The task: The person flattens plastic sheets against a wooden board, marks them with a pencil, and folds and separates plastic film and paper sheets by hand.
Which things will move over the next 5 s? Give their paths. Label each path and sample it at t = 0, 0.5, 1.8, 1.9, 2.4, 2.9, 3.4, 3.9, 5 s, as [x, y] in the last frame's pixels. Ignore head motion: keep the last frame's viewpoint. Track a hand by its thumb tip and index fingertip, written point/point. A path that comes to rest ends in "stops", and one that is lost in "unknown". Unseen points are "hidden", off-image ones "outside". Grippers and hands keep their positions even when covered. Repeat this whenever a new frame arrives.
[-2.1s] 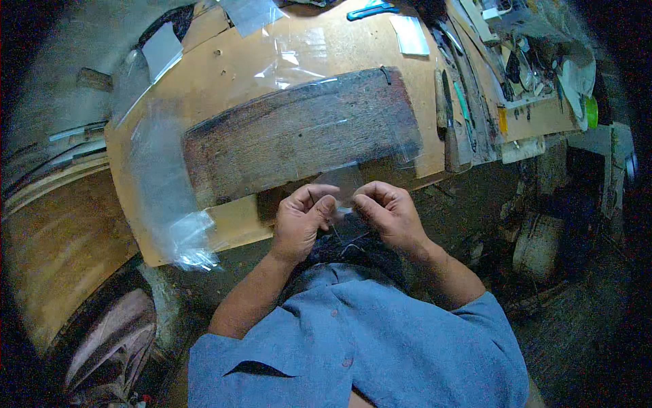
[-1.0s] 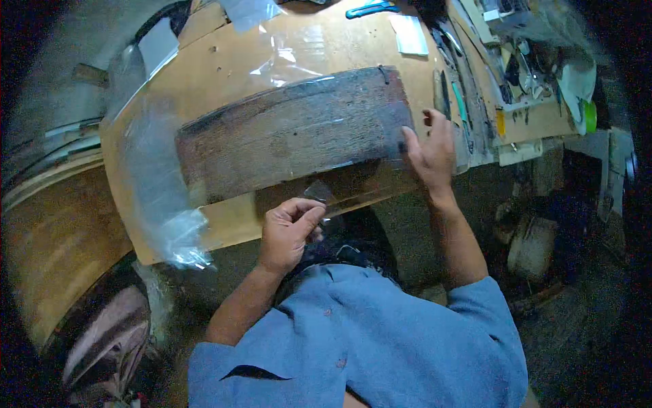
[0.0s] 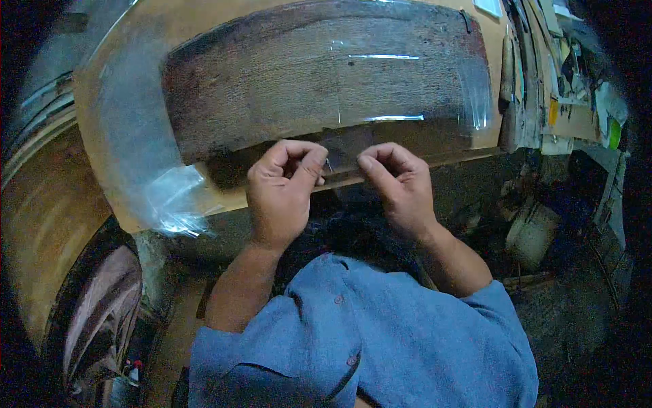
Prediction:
small clear plastic piece: [344, 153] [344, 145] [337, 143] [336, 143] [332, 140] [333, 139] [334, 137] hidden hidden
thin dark pencil-like stick: [466, 21] [466, 21] [466, 21] [466, 21] [466, 21] [466, 20] [375, 99] [350, 111] [468, 22]
left hand: [323, 154]/[323, 154] [355, 184]/[345, 150] unknown
right hand: [363, 161]/[360, 162] [362, 139]/[359, 142] [362, 139]/[357, 140] [368, 145]/[365, 144] [482, 44]/[482, 41] [471, 23]/[475, 20] [395, 123]/[393, 94] [372, 122]/[370, 106] [372, 153]/[378, 152]

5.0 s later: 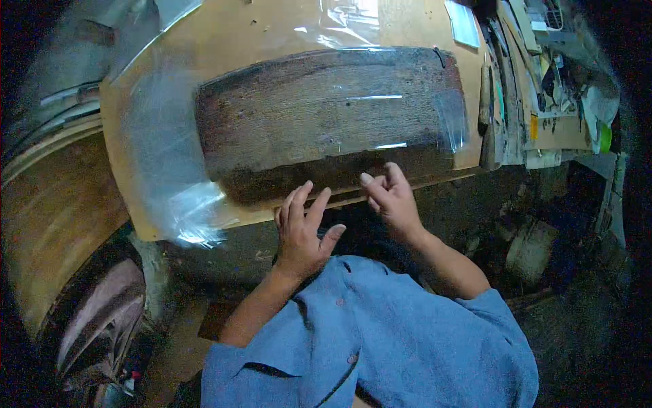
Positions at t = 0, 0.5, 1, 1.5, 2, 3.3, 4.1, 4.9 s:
large clear plastic sheet: [334, 87] [336, 102] [318, 129] [305, 153] [304, 169] [325, 184] [157, 158] [165, 148]
small clear plastic piece: hidden [344, 206] [329, 243] [333, 260] [325, 277] [324, 288] hidden hidden
left hand: [345, 226]/[326, 190] [284, 179]/[326, 173] [269, 215]/[294, 213] [285, 248]/[301, 246] [296, 269]/[301, 271] [269, 270]/[317, 263] [125, 232]/[129, 227] [174, 232]/[154, 235]
right hand: [365, 175]/[370, 174] [357, 206]/[354, 211] [365, 209]/[331, 209] [369, 224]/[361, 222] [343, 266]/[330, 241] [351, 276]/[345, 272] [327, 273]/[327, 261] [345, 134]/[350, 121]

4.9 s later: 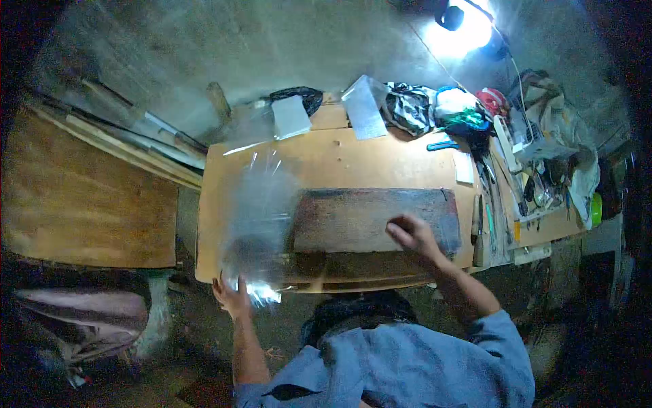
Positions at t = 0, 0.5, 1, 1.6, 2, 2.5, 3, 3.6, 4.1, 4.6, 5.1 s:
stack of folded plastic sheets: [365, 108] [365, 108] [364, 112] [363, 234] [370, 236] [376, 260] [372, 248] [372, 135] stops
large clear plastic sheet: hidden hidden hidden hidden hidden hidden [365, 259] [274, 288] [353, 272] [388, 291] [396, 287]
left hand: [242, 278]/[220, 274] [242, 304]/[223, 293] [268, 304]/[249, 292] [333, 219]/[373, 215] [392, 244]/[384, 228] [376, 255]/[374, 260] [345, 251]/[348, 261] [231, 293]/[234, 289] [336, 271]/[330, 276] [374, 269]/[370, 282] [381, 274]/[377, 282]
right hand: [389, 228]/[391, 224] [377, 132]/[389, 128] [377, 126]/[381, 129] [411, 231]/[406, 230] [423, 238]/[406, 240] [410, 249]/[405, 252] [399, 239]/[401, 249] [392, 102]/[388, 109] [371, 263]/[369, 240] [402, 263]/[398, 259] [415, 275]/[414, 273]

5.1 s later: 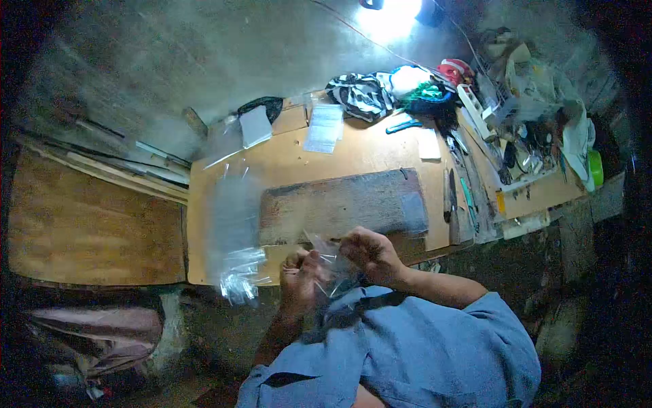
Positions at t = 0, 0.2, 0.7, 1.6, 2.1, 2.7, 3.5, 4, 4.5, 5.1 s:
large clear plastic sheet: [328, 267] [320, 241] [316, 254] [326, 250] [325, 255] [333, 265] [340, 261] [309, 179] [313, 173] [327, 206]
left hand: [313, 255]/[313, 264] [293, 251]/[295, 259] [293, 240]/[296, 245] [280, 232]/[288, 232] [279, 233]/[287, 235] [313, 254]/[309, 234] [315, 270]/[329, 258] [255, 171]/[253, 170] [273, 220]/[271, 215] [298, 244]/[300, 233]
right hand: [344, 254]/[343, 252] [366, 237]/[367, 233] [370, 261]/[362, 241] [377, 203]/[389, 182] [347, 282]/[340, 271] [364, 261]/[334, 243] [371, 255]/[362, 254] [349, 141]/[349, 138] [370, 172]/[368, 166] [373, 206]/[368, 196]

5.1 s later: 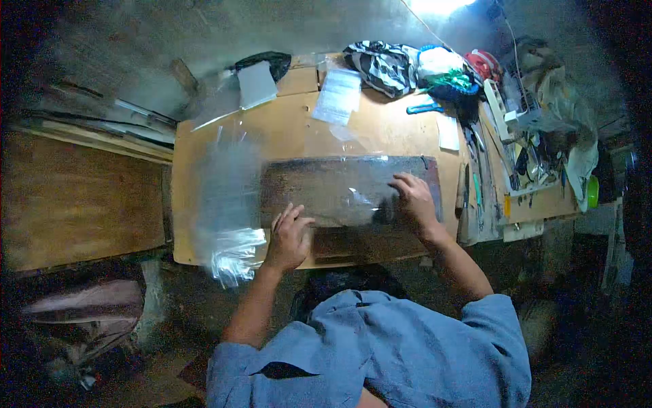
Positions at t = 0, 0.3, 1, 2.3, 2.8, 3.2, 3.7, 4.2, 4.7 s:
small clear plastic piece: [430, 205] [430, 205] [430, 205] [429, 202] [427, 202] [425, 200] [430, 201] [436, 204] [396, 235]
left hand: [308, 231]/[311, 218] [333, 220]/[333, 191] unknown
right hand: [394, 196]/[389, 184] [354, 199]/[353, 177] [370, 209]/[375, 183] [437, 206]/[443, 203] [445, 198]/[444, 199] [444, 199]/[443, 199] [452, 198]/[451, 199] [454, 208]/[448, 209] [409, 239]/[405, 236]

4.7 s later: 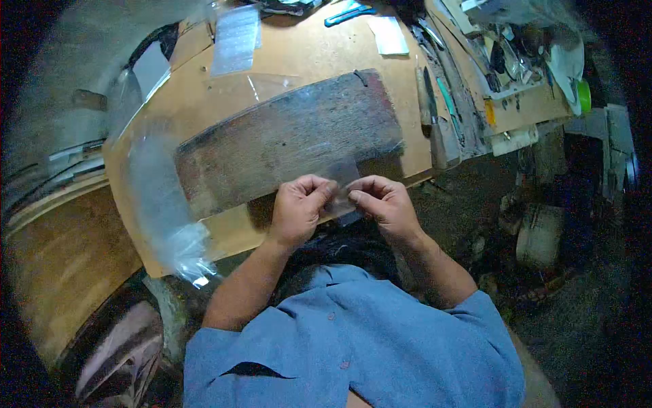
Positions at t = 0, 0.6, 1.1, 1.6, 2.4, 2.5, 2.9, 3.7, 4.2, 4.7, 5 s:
small clear plastic piece: [340, 187] [288, 228] [277, 239] [278, 248] [278, 242] [278, 242] [284, 245] [294, 215] [292, 211] [290, 208] [288, 207]
left hand: [332, 182]/[336, 190] [278, 219]/[282, 226] [266, 228]/[274, 239] [265, 231]/[272, 239] [262, 236]/[268, 239] [260, 235]/[265, 239] [266, 236]/[269, 241] [237, 360]/[240, 350] [211, 255]/[232, 252] [298, 221]/[282, 191] [301, 222]/[280, 189]
right hand: [356, 192]/[350, 188] [296, 226]/[294, 223] [281, 235]/[283, 240] [279, 238]/[280, 244] [287, 232]/[284, 233] [288, 231]/[287, 232] [288, 224]/[285, 219] [297, 196]/[297, 194] [294, 191]/[305, 192] [293, 186]/[303, 186] [294, 191]/[301, 186]

